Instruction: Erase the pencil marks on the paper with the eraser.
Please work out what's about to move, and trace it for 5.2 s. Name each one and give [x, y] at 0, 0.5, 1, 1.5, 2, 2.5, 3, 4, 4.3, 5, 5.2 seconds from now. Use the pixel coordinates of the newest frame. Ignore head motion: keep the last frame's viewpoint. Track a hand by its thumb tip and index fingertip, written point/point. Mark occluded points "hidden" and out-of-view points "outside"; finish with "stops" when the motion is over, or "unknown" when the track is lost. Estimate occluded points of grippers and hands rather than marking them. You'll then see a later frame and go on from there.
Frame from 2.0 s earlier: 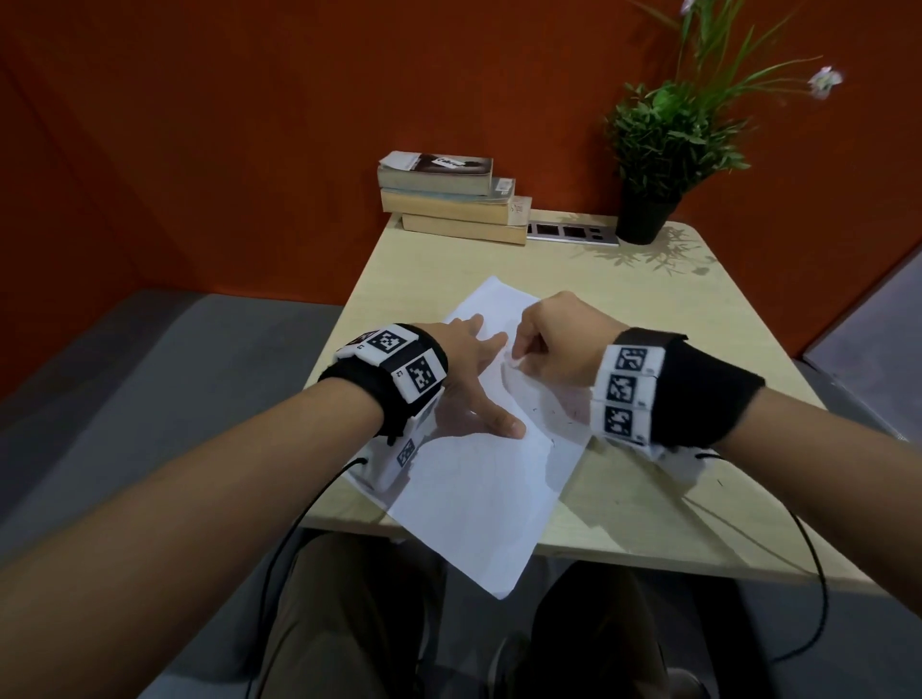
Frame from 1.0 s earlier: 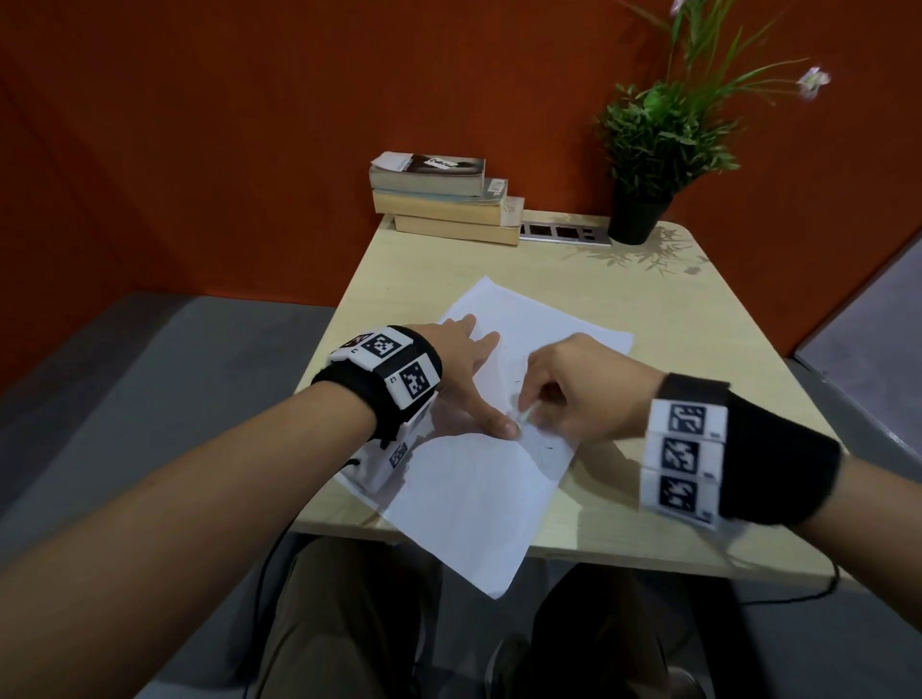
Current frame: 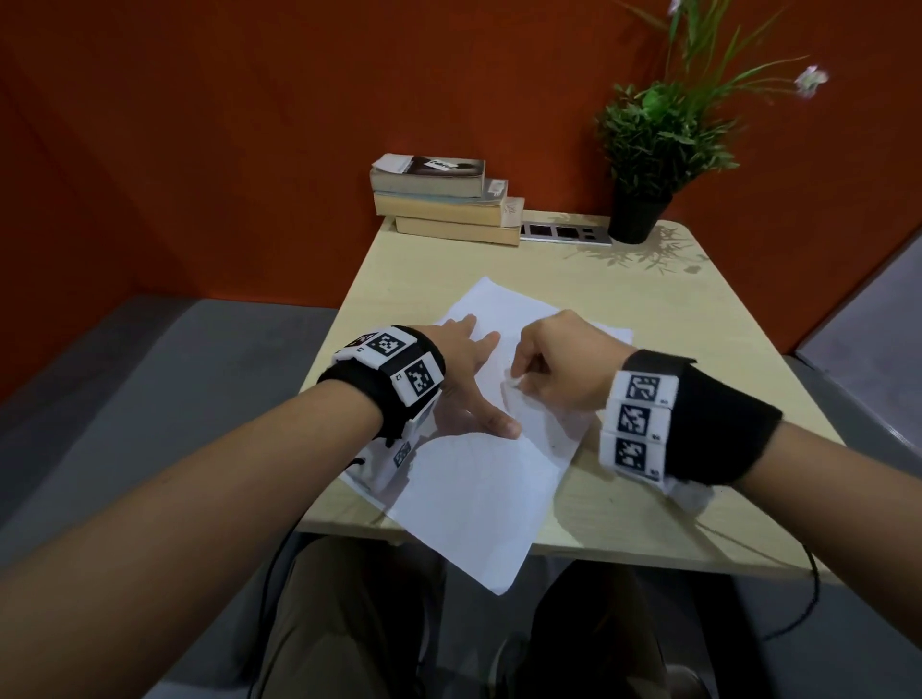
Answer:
white sheet of paper: [488, 406] [488, 406] [488, 406] [490, 401] [504, 380] stops
small white eraser: [514, 380] [511, 364] [514, 357] [534, 414] [544, 405] [536, 384] [539, 384] [532, 398] [538, 427] [533, 378] [534, 394]
left hand: [515, 430]/[495, 328] [518, 431]/[495, 328] [515, 428]/[496, 332] [514, 424]/[497, 325] [518, 397]/[521, 349] [526, 452]/[529, 350] [528, 456]/[530, 349] [527, 458]/[529, 349] [525, 456]/[528, 348] [523, 453]/[515, 339] [524, 455]/[511, 338]
right hand: [528, 378]/[519, 377] [515, 363]/[515, 365] [517, 356]/[516, 356] [547, 413]/[532, 417] [551, 403]/[543, 401] [545, 379]/[536, 381] [548, 381]/[538, 381] [546, 396]/[533, 396] [549, 427]/[537, 428] [543, 378]/[529, 380] [549, 392]/[534, 392]

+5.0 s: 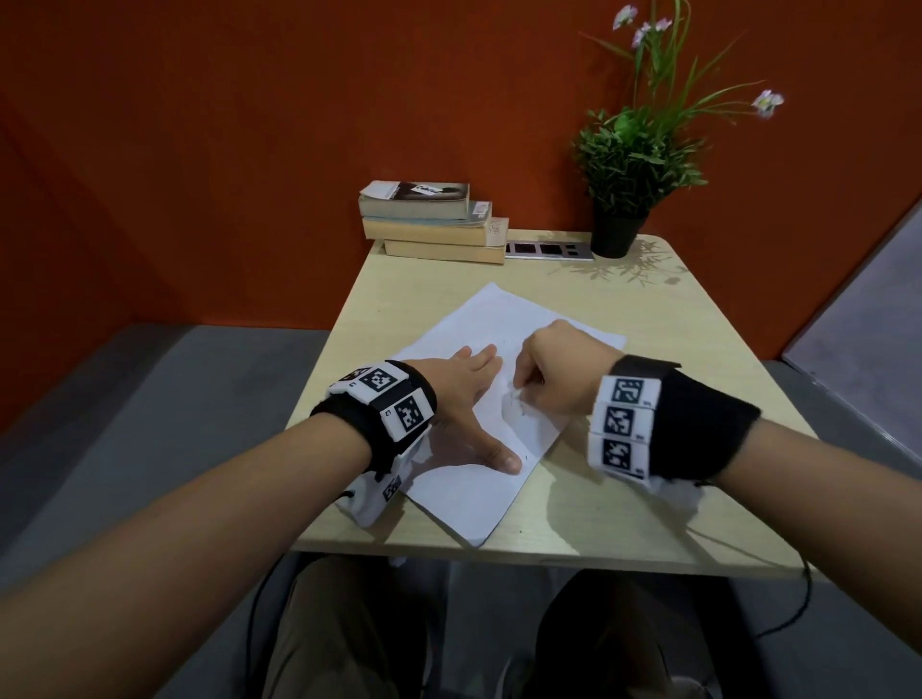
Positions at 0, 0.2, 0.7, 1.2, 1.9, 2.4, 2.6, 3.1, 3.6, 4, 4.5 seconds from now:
white sheet of paper: [490, 393] [490, 393] [490, 393] [490, 393] [490, 393] [490, 393] [490, 393] [466, 426] stops
small white eraser: [519, 392] [520, 407] [513, 368] [522, 403] [526, 421] [511, 369] [530, 421] [547, 412] [545, 391] [544, 392] [548, 398]
left hand: [511, 465]/[502, 355] [512, 467]/[497, 353] [513, 464]/[490, 347] [513, 465]/[490, 347] [513, 466]/[481, 344] [511, 464]/[480, 344] [514, 463]/[480, 344] [452, 401]/[424, 401] [505, 466]/[510, 377] [508, 466]/[513, 374] [576, 460]/[533, 395]
right hand: [528, 391]/[516, 394] [534, 405]/[521, 405] [515, 366]/[512, 365] [528, 399]/[520, 400] [536, 420]/[524, 420] [519, 364]/[513, 367] [541, 420]/[528, 421] [549, 408]/[548, 412] [551, 389]/[546, 388] [555, 387]/[547, 387] [560, 397]/[546, 396]

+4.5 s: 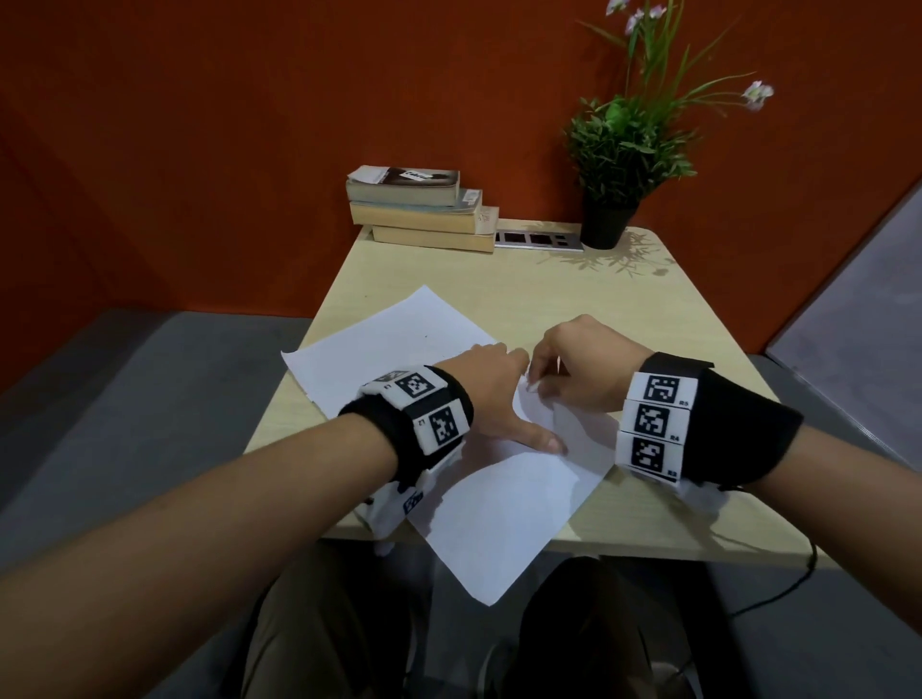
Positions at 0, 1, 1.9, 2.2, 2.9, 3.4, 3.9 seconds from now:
small white eraser: [533, 386] [554, 413] [549, 407] [533, 392] [542, 423] [541, 400] [533, 375]
left hand: [560, 447]/[518, 383] [551, 453]/[519, 354] [552, 454]/[515, 358] [553, 454]/[521, 356] [547, 448]/[517, 344] stops
right hand: [545, 385]/[532, 384] [565, 409]/[553, 411] [558, 407]/[547, 409] [547, 388]/[534, 391] [545, 426]/[548, 425] [550, 398]/[549, 400] [538, 375]/[538, 377]

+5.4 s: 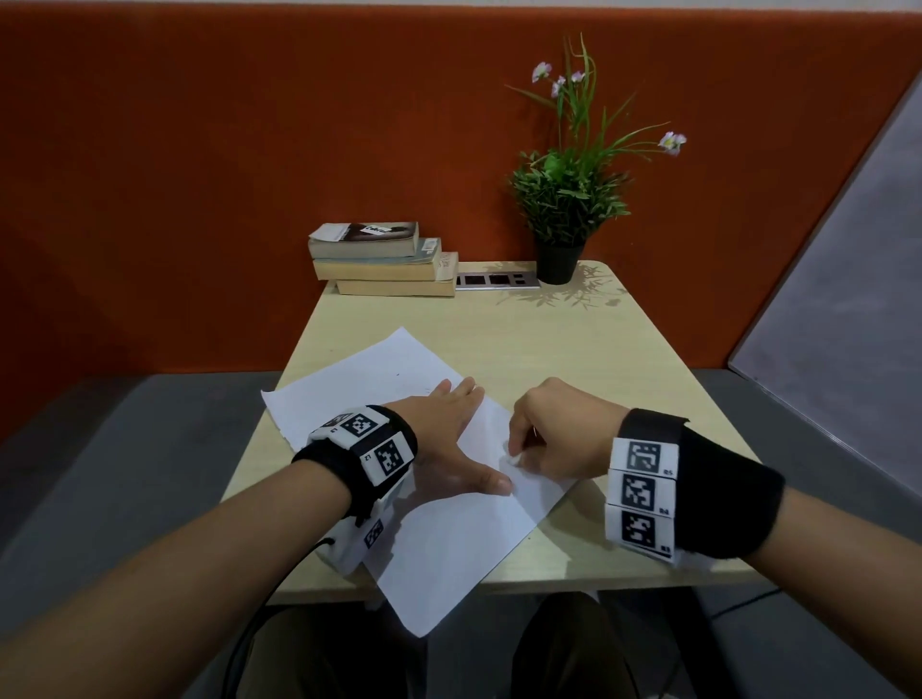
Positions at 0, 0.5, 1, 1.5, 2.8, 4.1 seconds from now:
white sheet of paper: [418, 454] [418, 454] [443, 428] stops
small white eraser: [516, 458] [505, 441] [513, 479] [458, 419] [431, 410] [444, 440]
left hand: [508, 488]/[478, 385] [507, 489]/[480, 385] [466, 494]/[403, 413] [436, 487]/[420, 384] [427, 486]/[405, 377] [429, 485]/[404, 377]
right hand: [517, 455]/[515, 458] [506, 436]/[504, 439] [522, 476]/[511, 476] [463, 419]/[462, 415] [433, 411]/[433, 407] [450, 436]/[446, 435]

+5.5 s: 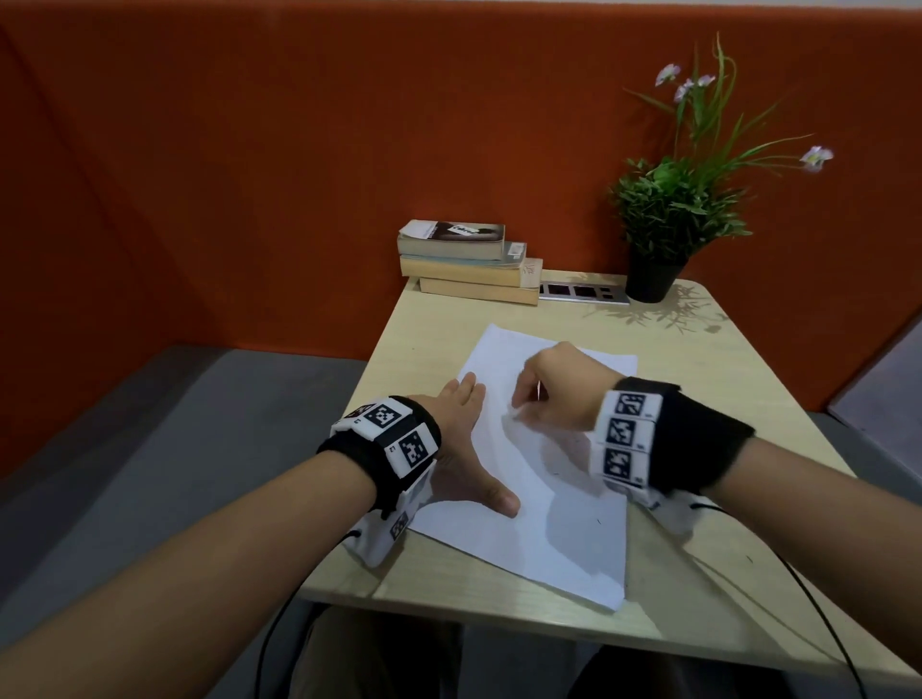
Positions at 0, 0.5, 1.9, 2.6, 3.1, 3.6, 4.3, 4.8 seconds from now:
small white eraser: [516, 412] [548, 478] [542, 475] [515, 440] [506, 411] [564, 527] [559, 502] [513, 417]
right hand: [517, 413]/[517, 411] [560, 475]/[547, 479] [547, 470]/[543, 475] [518, 434]/[516, 437] [507, 411]/[508, 412] [573, 525]/[556, 530] [568, 495]/[552, 500] [512, 417]/[514, 416]

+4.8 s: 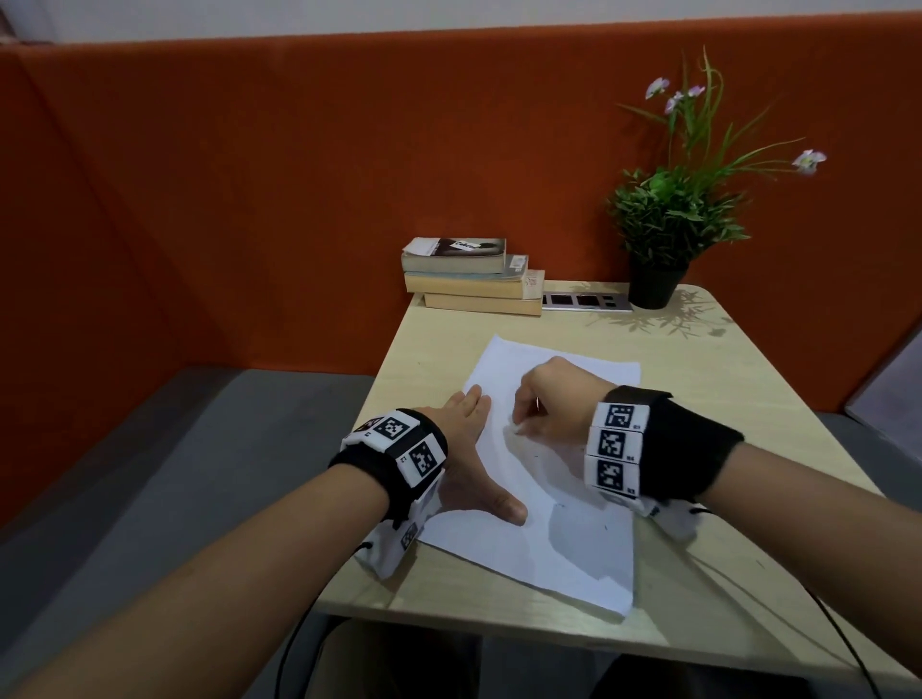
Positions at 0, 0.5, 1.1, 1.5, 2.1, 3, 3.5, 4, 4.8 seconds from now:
white sheet of paper: [540, 454] [540, 454] [540, 454] [540, 454] [540, 454] [555, 482] stops
small white eraser: [517, 428] [558, 496] [549, 487] [516, 421] [552, 473] [581, 522] [498, 425] [511, 454] [499, 432]
left hand: [523, 516]/[488, 392] [521, 515]/[488, 392] [522, 519]/[488, 393] [522, 515]/[487, 391] [522, 516]/[489, 391] [517, 502]/[473, 452] [509, 511]/[485, 395] stops
right hand: [517, 428]/[518, 426] [570, 499]/[557, 497] [559, 482]/[548, 483] [519, 422]/[521, 420] [562, 472]/[550, 469] [594, 522]/[576, 516] [500, 427]/[500, 422] [516, 453]/[513, 453] [502, 430]/[498, 430]

